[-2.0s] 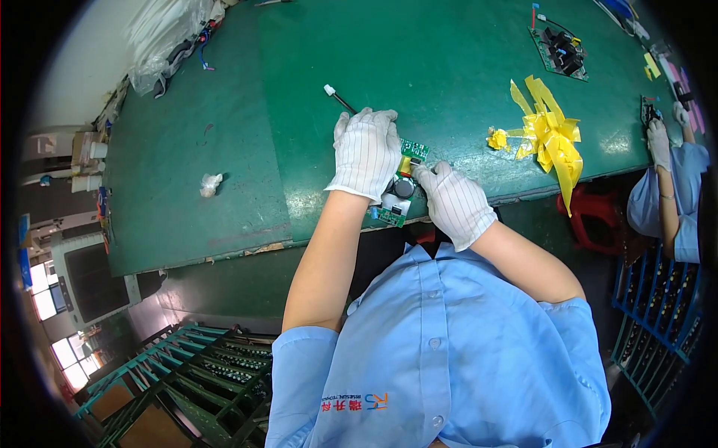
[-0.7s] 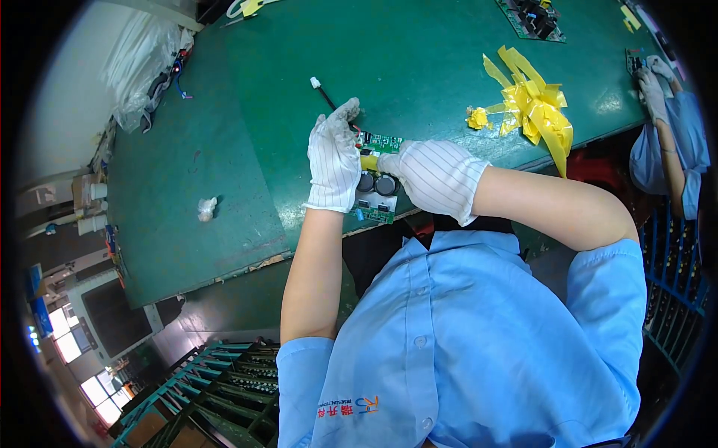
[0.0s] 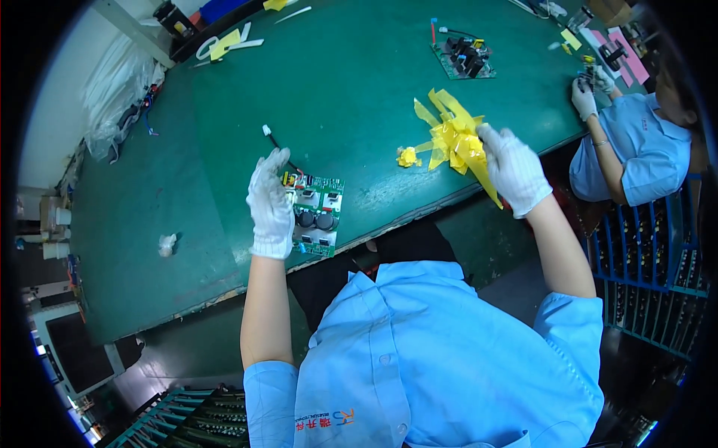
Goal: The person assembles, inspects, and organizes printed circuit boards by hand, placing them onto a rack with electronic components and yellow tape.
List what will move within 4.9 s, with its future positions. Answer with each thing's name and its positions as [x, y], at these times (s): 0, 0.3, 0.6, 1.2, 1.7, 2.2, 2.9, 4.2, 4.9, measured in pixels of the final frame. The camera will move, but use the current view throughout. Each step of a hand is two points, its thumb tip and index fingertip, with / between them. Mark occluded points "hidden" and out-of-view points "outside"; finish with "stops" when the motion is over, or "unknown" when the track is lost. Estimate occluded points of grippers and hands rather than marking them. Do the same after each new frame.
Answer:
small green circuit board with black cable: [312, 215] [313, 216] [316, 209] [291, 215] [305, 221] [300, 224] [297, 225] [301, 228] [305, 233]
flat blade knife with white handle: hidden hidden hidden [388, 201] [318, 224] [309, 221] [303, 219] [289, 205] hidden
left hand: [275, 182]/[286, 156] [311, 218]/[302, 198] [329, 228]/[323, 198] [245, 228]/[265, 205] [258, 220]/[276, 201] [262, 218]/[273, 200] [264, 216]/[273, 200] [266, 210]/[277, 198] [264, 217]/[274, 203]
right hand: [493, 147]/[484, 134] [490, 168]/[482, 150] [490, 187]/[485, 159] [388, 210]/[389, 183] [327, 229]/[320, 218] [318, 227]/[314, 218] [313, 223]/[309, 219] [300, 205]/[287, 195] [294, 207]/[275, 193]

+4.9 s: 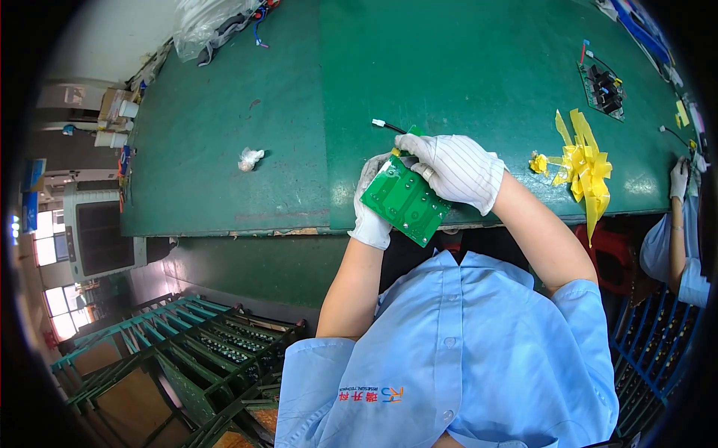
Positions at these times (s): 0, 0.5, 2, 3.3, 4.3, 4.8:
small green circuit board with black cable: [408, 196] [412, 193] [644, 142] stops
left hand: [374, 165]/[389, 154] [378, 164]/[392, 153] [338, 164]/[335, 150] [379, 166]/[377, 177] outside outside
right hand: [418, 167]/[403, 146] [425, 151]/[405, 140] [466, 192]/[474, 180] [592, 106]/[582, 93] [425, 129]/[423, 120] [437, 137]/[442, 122]

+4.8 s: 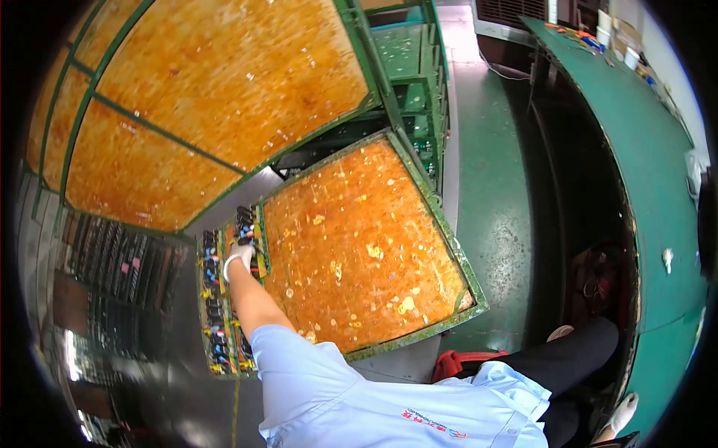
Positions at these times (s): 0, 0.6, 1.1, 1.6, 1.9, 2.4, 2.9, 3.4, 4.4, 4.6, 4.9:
green circuit board with capacitors and yellow tape: hidden hidden [423, 248] [639, 363] [649, 361] [643, 353] stops
green circuit board with capacitors and yellow tape: [247, 222] [266, 204] [492, 211] [639, 396] [626, 399] stops
long strip of yellow tape: hidden hidden [464, 245] [638, 393] [635, 393] [645, 392] stops
left hand: [251, 252]/[238, 246] [248, 226]/[242, 221] [409, 235]/[421, 203] [647, 352]/[657, 353] [654, 358]/[655, 367] [637, 384]/[643, 391] [640, 383]/[638, 366] [630, 384]/[632, 370] [622, 391]/[629, 385] stops
right hand: [630, 392]/[632, 393] [631, 392]/[633, 389] [625, 417]/[629, 413] [621, 432]/[624, 432] [615, 443]/[618, 446] [610, 440]/[616, 441] [605, 440]/[610, 440] [614, 433]/[619, 436] [646, 363]/[647, 355] [644, 360]/[644, 354] [654, 369]/[659, 362]

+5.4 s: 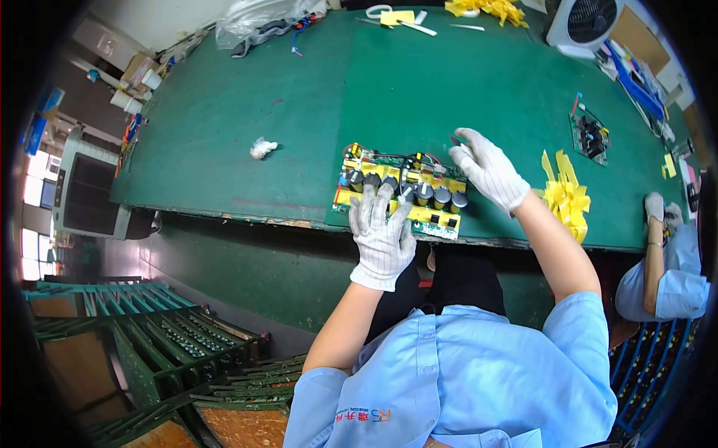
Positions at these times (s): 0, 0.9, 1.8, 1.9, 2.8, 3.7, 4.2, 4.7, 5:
long strip of yellow tape: [411, 213] [411, 213] [411, 213] [411, 213] [411, 213] [411, 213] [420, 206] [399, 194] [394, 186]
left hand: [404, 225]/[411, 209] [434, 232]/[447, 214] [432, 239]/[446, 219] [432, 239]/[446, 219] [433, 239]/[448, 218] [434, 240]/[447, 219] [398, 198]/[411, 182] [379, 166]/[370, 153] [395, 206]/[396, 190]
right hand: [454, 156]/[460, 136] [469, 253]/[470, 245] [469, 251]/[471, 245] [469, 250]/[471, 245] [468, 246]/[467, 230] [469, 233]/[457, 220] [457, 225]/[442, 213] [444, 195]/[422, 183] [437, 173]/[416, 162]

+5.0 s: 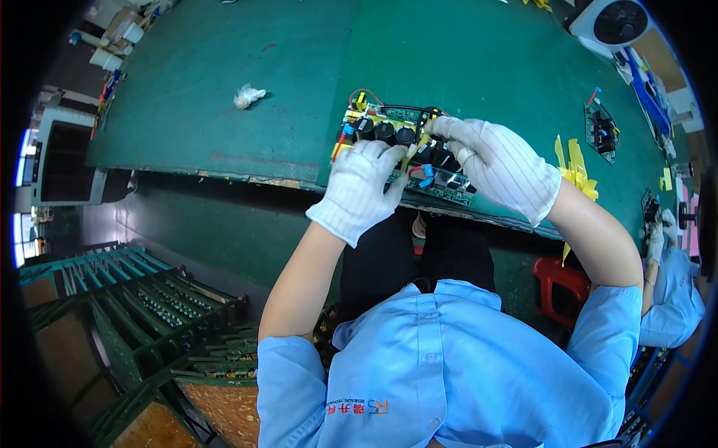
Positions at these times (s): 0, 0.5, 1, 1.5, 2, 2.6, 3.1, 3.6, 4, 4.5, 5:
flat blade knife with white handle: hidden hidden hidden hidden hidden hidden [509, 212] [481, 168] [493, 160] [508, 151] [508, 151]
green circuit board with capacitors and yellow tape: [368, 134] [368, 134] [368, 134] [368, 134] [368, 134] [366, 144] [351, 152] [351, 155] [349, 100] [339, 144] [360, 123]
green circuit board with capacitors and yellow tape: [442, 164] [442, 164] [442, 164] [442, 164] [442, 164] [446, 165] [428, 192] [429, 182] [366, 168] [399, 114] [420, 118]
long strip of yellow tape: [412, 153] [410, 149] [349, 133] [565, 91] [582, 205] [582, 206] [582, 206] [582, 206] hidden hidden hidden
left hand: [398, 174]/[401, 156] [400, 185]/[397, 167] [399, 185]/[409, 177] [388, 193]/[399, 180] [409, 165]/[418, 140] [442, 172]/[447, 146] [406, 202]/[433, 177] [457, 210]/[430, 194] [370, 125]/[362, 123] [440, 63]/[413, 96] [389, 92]/[377, 71]
right hand: [457, 143]/[434, 128] [448, 129]/[428, 118] [414, 102]/[385, 89] [653, 128]/[643, 91] [578, 256]/[580, 234] [530, 294]/[545, 264] [505, 224]/[516, 188] [478, 178]/[488, 151] [481, 156]/[498, 123] [397, 203]/[363, 197] [428, 103]/[429, 89]

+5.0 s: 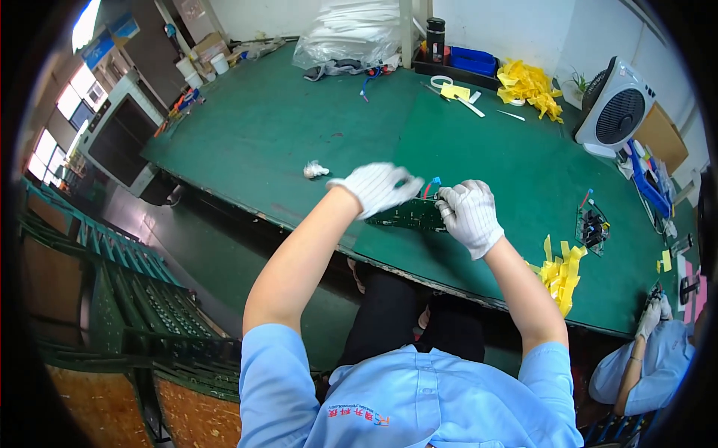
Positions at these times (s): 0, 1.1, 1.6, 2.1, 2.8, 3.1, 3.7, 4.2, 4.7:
flat blade knife with white handle: [501, 247] [501, 247] [501, 247] [501, 247] [501, 247] [501, 247] [501, 247] [482, 239] [485, 263]
green circuit board with capacitors and yellow tape: [393, 213] [398, 202] [397, 203] [399, 190] [377, 151] [416, 113] [459, 171] stops
green circuit board with capacitors and yellow tape: [435, 215] [436, 208] [440, 208] [448, 198] [455, 221] [428, 258] [433, 260] [436, 275] [429, 278]
left hand: [417, 192]/[412, 176] [416, 201]/[390, 200] [414, 202]/[387, 200] [417, 188]/[389, 192] [375, 113]/[354, 129] [405, 88]/[393, 104] [466, 180]/[457, 178] [423, 282]/[441, 279] [448, 259]/[430, 251]
right hand: [443, 204]/[444, 194] [425, 205]/[434, 205] [422, 206]/[433, 205] [427, 190]/[438, 194] [435, 231]/[445, 233] [404, 285]/[410, 282] [496, 258]/[507, 241] [488, 248]/[490, 243] [487, 279]/[496, 258]

